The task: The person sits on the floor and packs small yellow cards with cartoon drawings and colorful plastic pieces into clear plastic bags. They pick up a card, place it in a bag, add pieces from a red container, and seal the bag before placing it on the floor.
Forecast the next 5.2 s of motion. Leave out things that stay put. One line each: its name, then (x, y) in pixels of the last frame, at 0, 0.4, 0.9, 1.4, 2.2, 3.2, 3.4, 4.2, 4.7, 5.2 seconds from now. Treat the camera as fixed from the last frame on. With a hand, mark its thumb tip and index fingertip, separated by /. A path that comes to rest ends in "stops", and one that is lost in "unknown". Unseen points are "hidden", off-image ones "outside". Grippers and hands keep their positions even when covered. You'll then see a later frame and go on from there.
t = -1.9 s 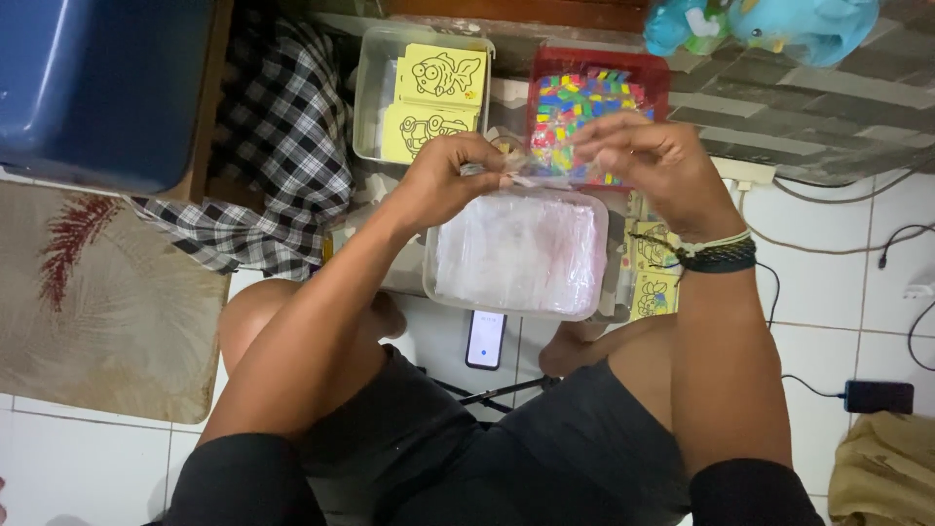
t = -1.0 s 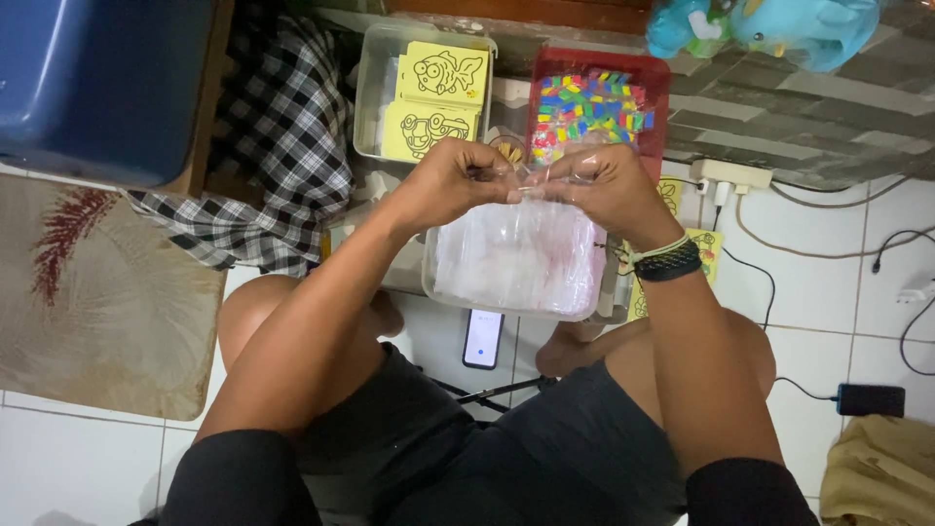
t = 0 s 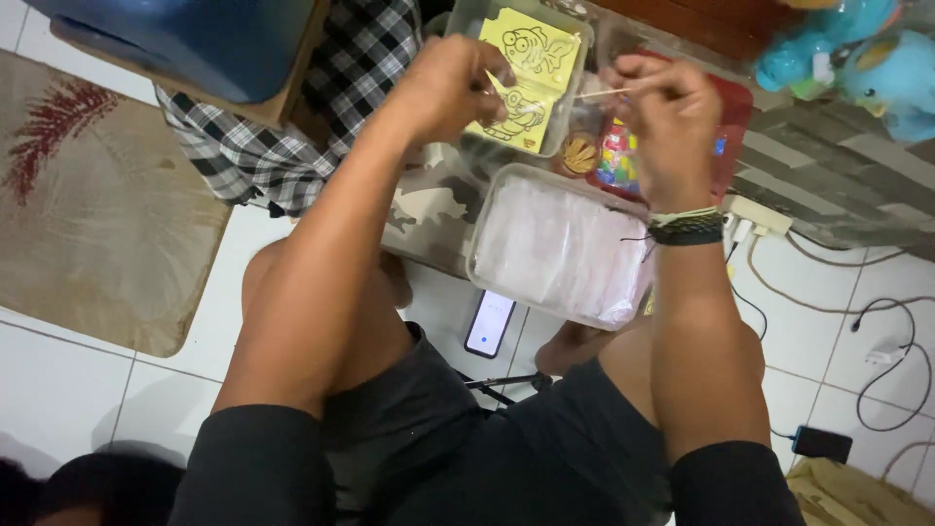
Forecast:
yellow fish drawing card: (535, 48) (535, 48) (535, 48) (535, 48) (530, 46) (788, 31) (780, 26) (697, 57) (636, 102) (591, 130)
clear plastic bag: (526, 80) (495, 22) (493, 16) (492, 21) (501, 25) (586, 83) (595, 121) (577, 128) (592, 133) (590, 127)
thin wooden stick: (494, 83) (473, 63) (440, 33) (442, 26) (462, 29) (536, 91) (551, 109) hidden hidden hidden
left hand: (492, 115)/(506, 85) (458, 61)/(461, 30) (450, 61)/(450, 32) (448, 51)/(448, 19) (467, 53)/(466, 23) (541, 114)/(545, 91) (552, 136)/(558, 117) (553, 154)/(556, 139) (565, 160)/(572, 146) (561, 144)/(564, 138)
right hand: (633, 89)/(642, 90) (584, 82)/(574, 68) (542, 87)/(562, 61) (553, 49)/(560, 57) (528, 106)/(541, 53) (777, 89)/(880, 17) (778, 77)/(859, 23) (717, 92)/(784, 17) (674, 97)/(691, 61) (639, 112)/(642, 97)

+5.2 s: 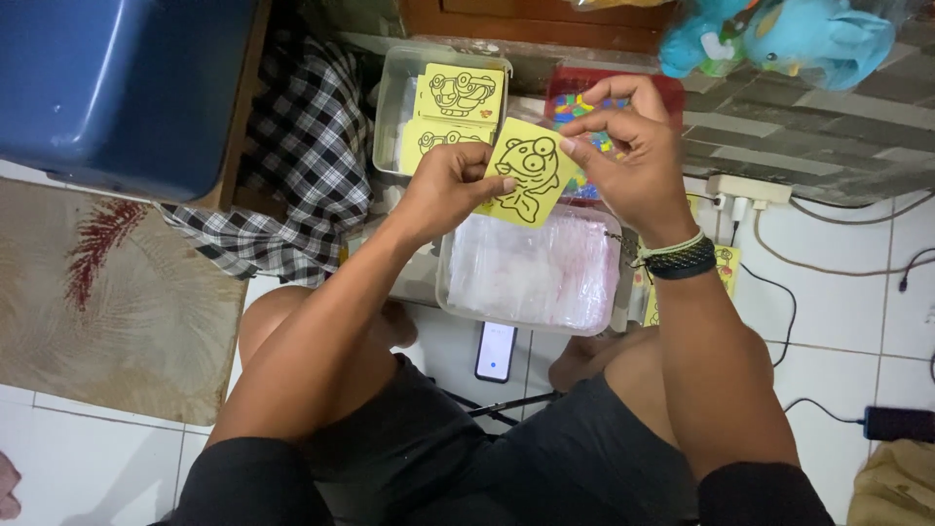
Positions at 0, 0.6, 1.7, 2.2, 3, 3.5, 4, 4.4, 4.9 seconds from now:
yellow fish drawing card: (526, 172) (499, 205) (499, 180) (506, 185) (513, 191) (509, 181) (517, 177) (484, 142) (449, 134)
clear plastic bag: (527, 168) (512, 182) (513, 151) (518, 161) (521, 174) (521, 161) (523, 164) (486, 123) (470, 117)
thin wooden stick: hidden hidden hidden (584, 125) (535, 158) hidden hidden hidden hidden
left hand: (507, 187)/(509, 180) (502, 181)/(505, 165) (491, 180)/(487, 173) (496, 186)/(496, 176) (505, 190)/(509, 181) (508, 181)/(510, 176) (499, 182)/(508, 170) (461, 147)/(466, 140) (446, 142)/(452, 133)
right hand: (567, 147)/(565, 134) (541, 184)/(538, 178) (633, 107)/(621, 77) (611, 108)/(629, 100) (542, 143)/(542, 139) (556, 165)/(562, 160) (558, 161)/(562, 156) (621, 135)/(618, 119) (603, 174)/(598, 170)

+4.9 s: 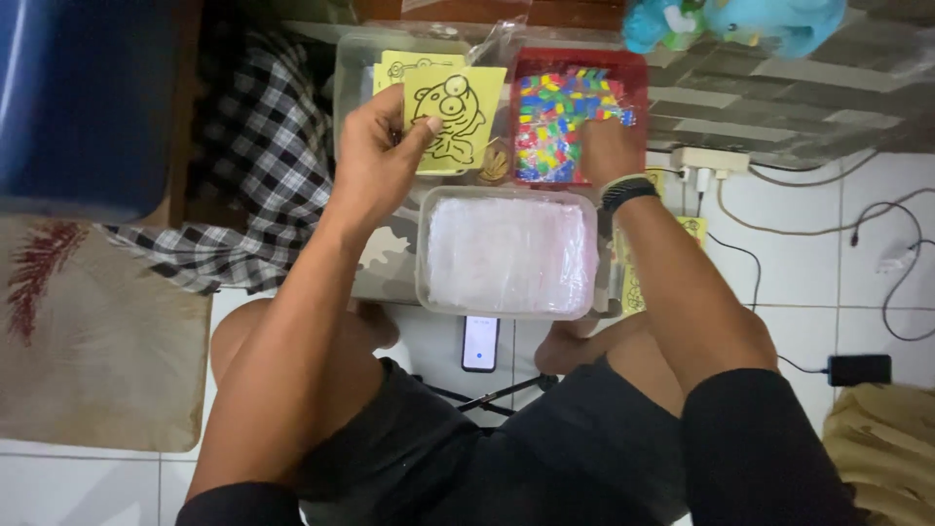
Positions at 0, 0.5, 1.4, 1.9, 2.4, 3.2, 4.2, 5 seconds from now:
yellow fish drawing card: (450, 120) (452, 121) (501, 153) (506, 163) (517, 167) (547, 145) (509, 165) (504, 154)
clear plastic bag: (459, 95) (460, 92) (510, 139) (518, 143) (523, 146) (542, 133) (516, 142) (509, 140)
strip of colorful pieces: hidden (610, 114) (599, 87) (567, 119) (540, 155) hidden (497, 192) (495, 184)
left hand: (434, 125)/(441, 114) (436, 127)/(440, 115) (481, 160)/(481, 150) (484, 170)/(489, 160) (502, 173)/(510, 161) (510, 174)/(511, 113) (489, 121)/(501, 134) (486, 132)/(495, 109)
right hand: (593, 144)/(587, 141) (612, 118)/(614, 112) (613, 90)/(627, 74) (574, 117)/(575, 96) (557, 123)/(551, 102) (582, 113)/(581, 120) (560, 123)/(554, 133) (566, 118)/(586, 53)

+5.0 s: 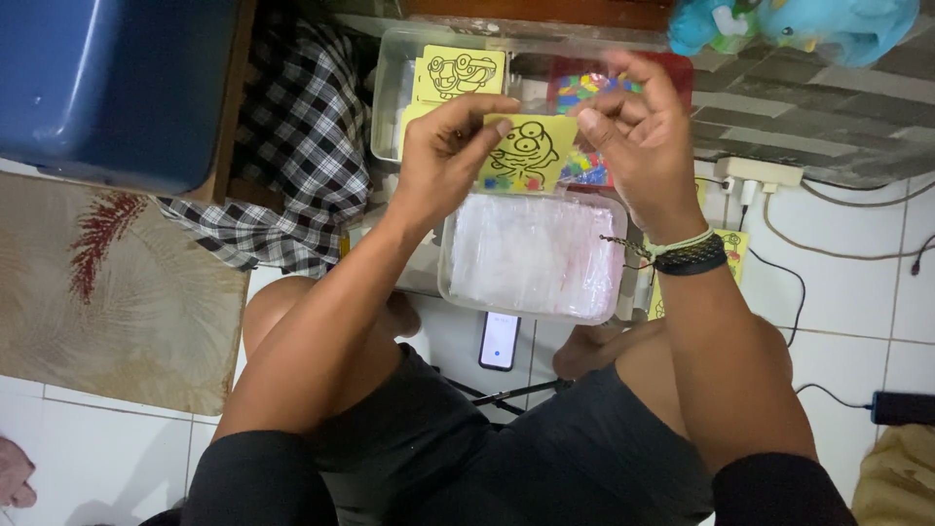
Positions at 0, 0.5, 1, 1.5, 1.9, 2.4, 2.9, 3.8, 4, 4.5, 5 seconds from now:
yellow fish drawing card: (523, 153) (522, 150) (524, 144) (523, 144) (523, 141) (528, 135) (534, 153) (536, 143) (536, 141) (539, 126) (603, 127)
clear plastic bag: (529, 140) (531, 135) (530, 131) (529, 131) (529, 131) (528, 135) (534, 153) (539, 143) (539, 141) (544, 126) (605, 127)
strip of colorful pieces: (513, 183) (509, 179) (513, 168) (514, 167) (510, 164) (519, 177) (527, 189) (536, 186) (535, 186) (535, 174) (605, 165)
left hand: (507, 131)/(517, 108) (505, 126)/(511, 102) (504, 125)/(510, 108) (498, 123)/(496, 108) (500, 121)/(500, 112) (505, 122)/(507, 114) (508, 137)/(508, 126) (501, 126)/(499, 117) (502, 126)/(497, 118) (505, 128)/(496, 128) (505, 140)/(507, 130)
right hand: (588, 121)/(611, 58) (571, 136)/(570, 106) (573, 133)/(574, 107) (574, 132)/(573, 112) (574, 128)/(575, 113) (579, 126)/(582, 118) (588, 119)/(590, 116) (581, 135)/(584, 104) (580, 134)/(583, 125) (585, 137)/(591, 128) (663, 124)/(673, 112)

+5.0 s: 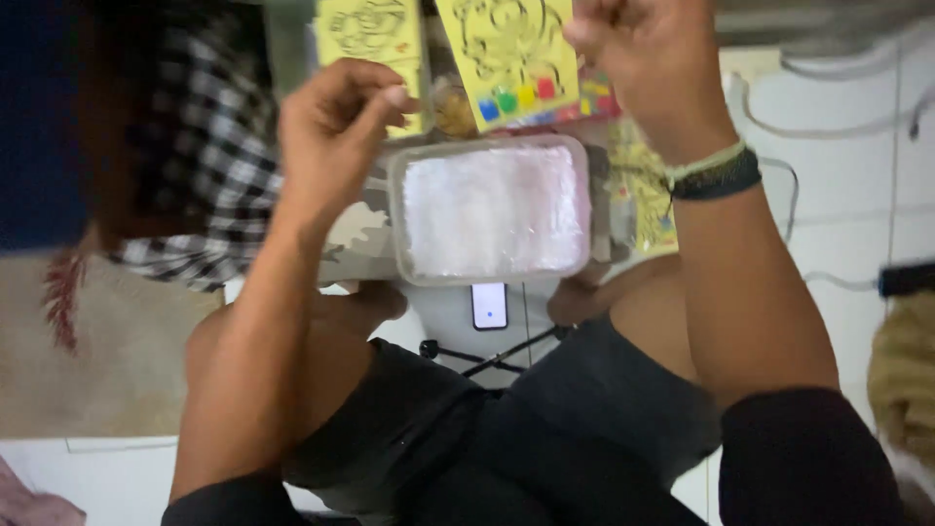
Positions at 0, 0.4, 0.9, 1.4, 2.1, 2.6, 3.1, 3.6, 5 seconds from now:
yellow fish drawing card: (511, 51) (760, 37) (763, 159) (748, 128) (734, 147) (708, 142) stops
clear plastic bag: (514, 51) (760, 37) (767, 160) (750, 129) (736, 147) (708, 142) stops
strip of colorful pieces: (517, 99) (725, 40) (728, 190) (726, 161) (717, 180) (700, 169) (700, 169) (700, 169) hidden
clear plastic bag: hidden hidden hidden hidden hidden (480, 188) (466, 185) (469, 192) (497, 103)
left hand: (399, 99)/(396, 87) (446, 169)/(456, 146) (449, 221)/(466, 179) (458, 235)/(469, 183) (462, 235)/(471, 184) (460, 208)/(461, 172) (441, 186)/(436, 182) (439, 219)/(449, 194) (475, 143)/(485, 130)
right hand: (573, 30)/(580, 13) (788, 70)/(803, 58) (771, 186)/(771, 181) (761, 153)/(755, 148) (746, 165)/(744, 164) (729, 161)/(750, 153) outside (499, 197)/(478, 145) (512, 76)/(516, 71)

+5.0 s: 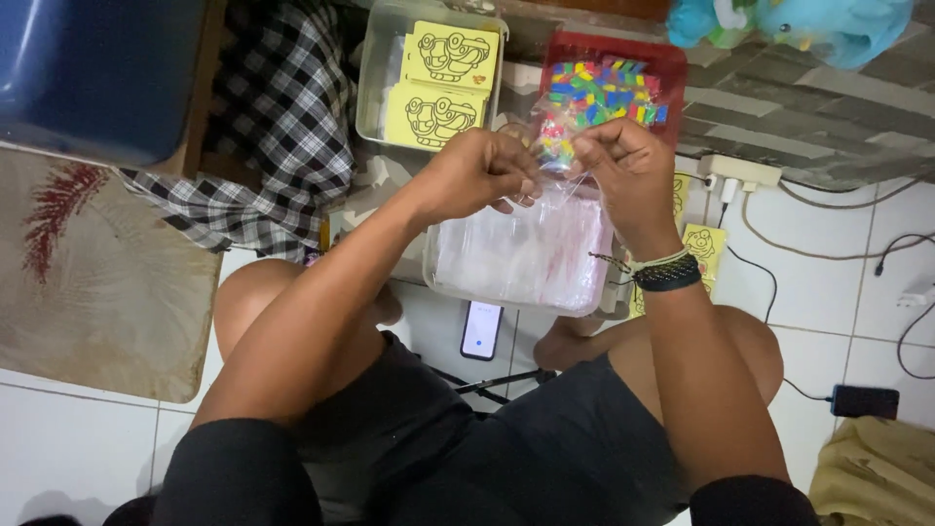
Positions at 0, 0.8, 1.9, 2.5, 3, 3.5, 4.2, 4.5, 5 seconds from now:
clear plastic bag: (552, 158) (576, 162) (550, 128) (415, 63) (424, 57) (385, 40) (395, 42) (402, 43) (391, 38)
yellow car drawing card: (437, 118) (437, 118) (437, 118) (437, 118) (437, 118) (437, 118) (437, 118) (443, 124) (492, 109)
left hand: (525, 185)/(536, 177) (554, 194)/(528, 88) (525, 179)/(535, 151) (402, 89)/(405, 58) (361, 103)/(359, 72) (373, 73)/(365, 57) (384, 79)/(379, 68) (388, 82)/(384, 70) (394, 76)/(389, 56)
right hand: (572, 141)/(575, 137) (583, 145)/(583, 173) (557, 161)/(565, 160) (516, 151)/(499, 138) (466, 101)/(471, 71) (492, 20)/(491, 17) (467, 149)/(471, 145) (468, 148)/(469, 148) (515, 105)/(516, 108)

